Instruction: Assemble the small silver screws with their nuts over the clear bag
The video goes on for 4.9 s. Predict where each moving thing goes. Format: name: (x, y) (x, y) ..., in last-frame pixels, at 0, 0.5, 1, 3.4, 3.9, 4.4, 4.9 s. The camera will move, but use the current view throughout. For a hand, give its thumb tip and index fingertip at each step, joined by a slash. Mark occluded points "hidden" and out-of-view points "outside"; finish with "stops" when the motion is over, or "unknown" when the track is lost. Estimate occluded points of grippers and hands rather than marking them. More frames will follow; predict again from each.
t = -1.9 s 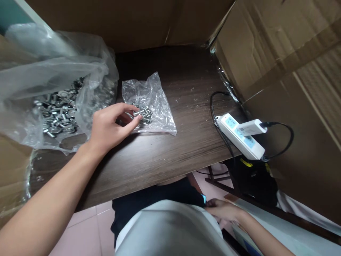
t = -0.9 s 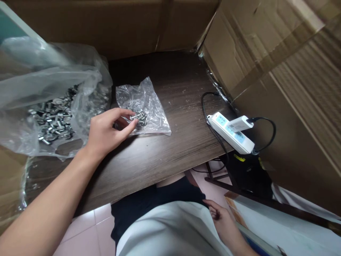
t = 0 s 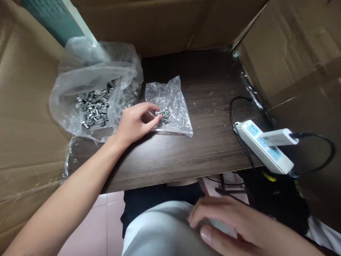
right hand: (201, 226)/(196, 228) (161, 104)/(157, 111) (163, 110)/(164, 117) (215, 207)/(214, 206) (214, 211)/(214, 206) (207, 194)/(208, 205) (212, 200)/(211, 198)

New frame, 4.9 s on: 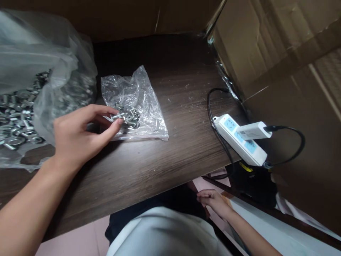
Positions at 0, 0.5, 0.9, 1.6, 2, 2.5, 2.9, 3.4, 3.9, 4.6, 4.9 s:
small silver screw: (117, 117) (116, 120) (101, 122) (109, 118) (102, 113) (109, 116) (107, 116) (105, 116) (102, 117) (106, 118) (104, 116)
left hand: (121, 120)/(117, 114) (120, 124)/(120, 118) (108, 123)/(108, 116) (110, 121)/(112, 115) (107, 119)/(109, 107) (108, 120)/(113, 111) (109, 122)/(111, 114) (109, 122)/(111, 114) (106, 120)/(108, 112) (110, 123)/(111, 113) (109, 122)/(108, 114)

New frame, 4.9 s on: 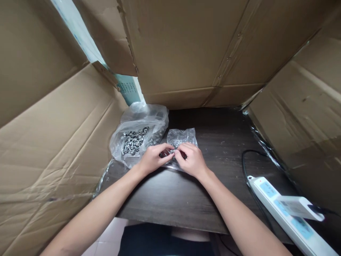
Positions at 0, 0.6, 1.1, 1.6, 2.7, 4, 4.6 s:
right hand: (177, 151)/(181, 159) (175, 150)/(179, 159) (174, 152)/(179, 159) (175, 152)/(175, 155) (174, 152)/(175, 157) (177, 149)/(177, 155) (176, 151)/(175, 154)

